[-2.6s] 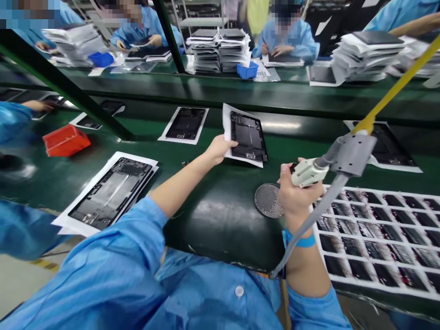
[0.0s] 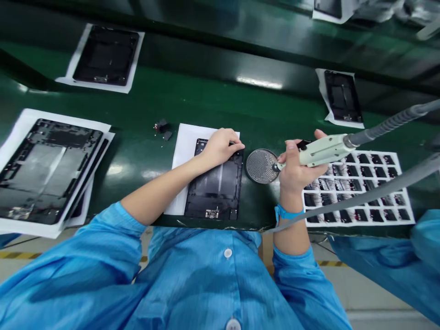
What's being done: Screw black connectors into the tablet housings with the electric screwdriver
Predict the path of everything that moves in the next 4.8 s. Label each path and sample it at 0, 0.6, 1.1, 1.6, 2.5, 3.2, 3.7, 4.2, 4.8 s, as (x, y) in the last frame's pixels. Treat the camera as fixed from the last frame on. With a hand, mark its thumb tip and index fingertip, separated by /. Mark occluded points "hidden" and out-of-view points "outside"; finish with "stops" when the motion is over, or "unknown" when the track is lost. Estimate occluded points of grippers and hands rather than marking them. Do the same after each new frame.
pale green electric screwdriver: (322, 151) (338, 140) (285, 116) (275, 118) (322, 159) (318, 157) (318, 157) (333, 157) (274, 115)
right hand: (289, 143)/(315, 130) (294, 128)/(319, 118) (256, 114)/(273, 103) (251, 115)/(268, 107) (293, 148)/(309, 145) (289, 145)/(308, 144) (287, 146)/(307, 144) (296, 139)/(326, 125) (246, 112)/(266, 97)

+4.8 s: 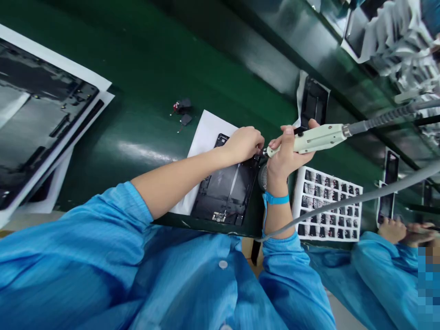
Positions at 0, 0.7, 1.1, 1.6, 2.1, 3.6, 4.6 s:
pale green electric screwdriver: (315, 139) (334, 152) (330, 151) (323, 147) (312, 144) (322, 156) (314, 171)
black tablet housing on white sheet: (226, 182) (226, 182) (226, 182) (226, 182) (226, 182) (232, 189) (239, 97)
left hand: (255, 147)/(258, 150) (255, 158)/(261, 157) (259, 158)/(258, 159) (256, 146)/(263, 149) (253, 141)/(261, 144) (194, 171)/(193, 143) (210, 80)/(195, 65)
right hand: (290, 127)/(309, 119) (312, 132)/(328, 129) (310, 131)/(327, 127) (301, 130)/(320, 126) (293, 129)/(307, 123) (304, 143)/(307, 138) (296, 159)/(307, 154)

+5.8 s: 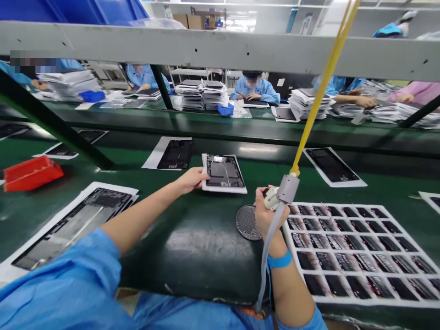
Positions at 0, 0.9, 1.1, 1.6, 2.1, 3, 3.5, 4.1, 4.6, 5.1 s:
pale green electric screwdriver: (272, 198) (273, 198) (273, 198) (270, 199) (271, 198) (276, 196) (278, 196) (288, 193) stops
black tablet housing on white sheet: (224, 171) (213, 236) stops
small black connector: hidden (175, 190) (173, 192) (168, 198) (166, 199) (233, 202) stops
left hand: (212, 180)/(208, 177) (175, 199)/(180, 199) (175, 202)/(177, 198) (172, 202)/(173, 203) (169, 204)/(171, 199) (235, 197)/(235, 200) stops
right hand: (257, 194)/(266, 189) (252, 194)/(262, 190) (253, 195)/(264, 189) (252, 195)/(261, 190) (254, 195)/(261, 190) (256, 194)/(266, 189) (257, 192)/(267, 187) (266, 186)/(280, 184) (266, 186)/(283, 177) (264, 186)/(280, 180)

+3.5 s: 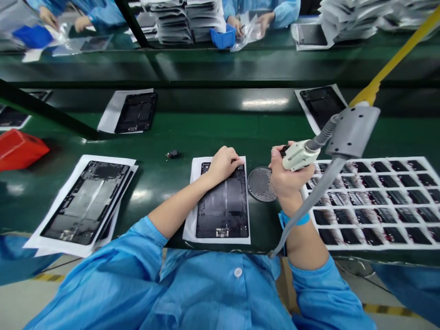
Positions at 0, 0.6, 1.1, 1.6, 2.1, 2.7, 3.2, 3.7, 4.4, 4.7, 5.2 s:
pale green electric screwdriver: (299, 156) (314, 151) (313, 149) (310, 149) (321, 147) (267, 136) (264, 138) (276, 140) (270, 141) (267, 141) (259, 140)
left hand: (241, 161)/(239, 166) (242, 161)/(240, 165) (244, 161)/(241, 165) (243, 161)/(241, 165) (244, 161)/(242, 165) (243, 160)/(243, 162) (243, 160)/(244, 162) (247, 170)/(248, 166) (243, 169)/(248, 165) (231, 160)/(246, 152) (229, 161)/(246, 155)
right hand: (272, 152)/(284, 145) (285, 144)/(302, 141) (284, 144)/(307, 131) (281, 145)/(302, 136) (283, 138)/(303, 127) (245, 134)/(260, 124) (240, 136)/(256, 129) (250, 134)/(267, 126) (244, 134)/(264, 126) (242, 135)/(260, 129) (233, 136)/(252, 128)

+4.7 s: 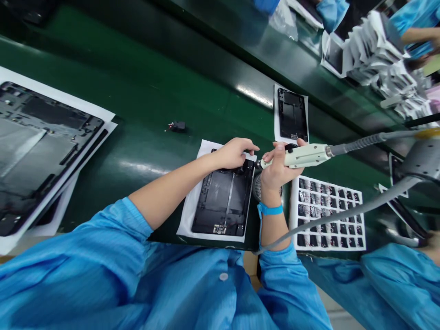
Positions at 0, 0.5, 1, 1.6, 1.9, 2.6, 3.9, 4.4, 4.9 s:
pale green electric screwdriver: (302, 157) (296, 153) (296, 158) (298, 175) (313, 178) (315, 173) hidden (316, 172) (333, 195)
black tablet housing on white sheet: (223, 194) (223, 194) (223, 194) (221, 198) (224, 195) (204, 66) (184, 63) stops
black tablet housing on white sheet: (292, 114) (292, 114) (292, 114) (292, 114) (292, 114) (292, 114) (233, 178) (227, 191) (227, 191)
small black connector: hidden hidden hidden hidden hidden hidden (185, 133) (178, 128) (172, 124)
left hand: (240, 155)/(259, 152) (238, 155)/(257, 156) (235, 155)/(247, 152) (207, 205)/(187, 208) (217, 189)/(205, 178) (186, 49)/(179, 35) (214, 204)/(208, 187) (185, 134)/(184, 131) (172, 118)/(169, 114)
right hand: (283, 142)/(294, 140) (275, 139)/(287, 136) (277, 144)/(289, 142) (282, 166)/(293, 162) (295, 168)/(303, 164) (306, 167)/(315, 164) unknown

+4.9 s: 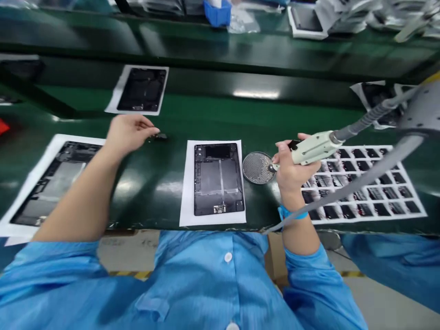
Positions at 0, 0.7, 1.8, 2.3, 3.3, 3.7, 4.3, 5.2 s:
pale green electric screwdriver: (311, 149) (303, 156) (303, 158) (301, 158) (300, 157) (314, 145) (306, 145) (268, 109)
small black connector: (155, 136) (154, 144) (220, 145) (233, 147) stops
left hand: (159, 132)/(155, 130) (162, 149)/(164, 144) (225, 147)/(221, 142) (236, 146)/(237, 146) (232, 146)/(234, 150) (240, 143)/(237, 144) (241, 142)/(240, 143) (235, 142)/(240, 145)
right hand: (280, 141)/(294, 135) (272, 149)/(288, 145) (273, 151)/(287, 146) (272, 152)/(286, 146) (273, 151)/(286, 146) (284, 139)/(301, 133) (279, 140)/(295, 133) (244, 109)/(260, 97)

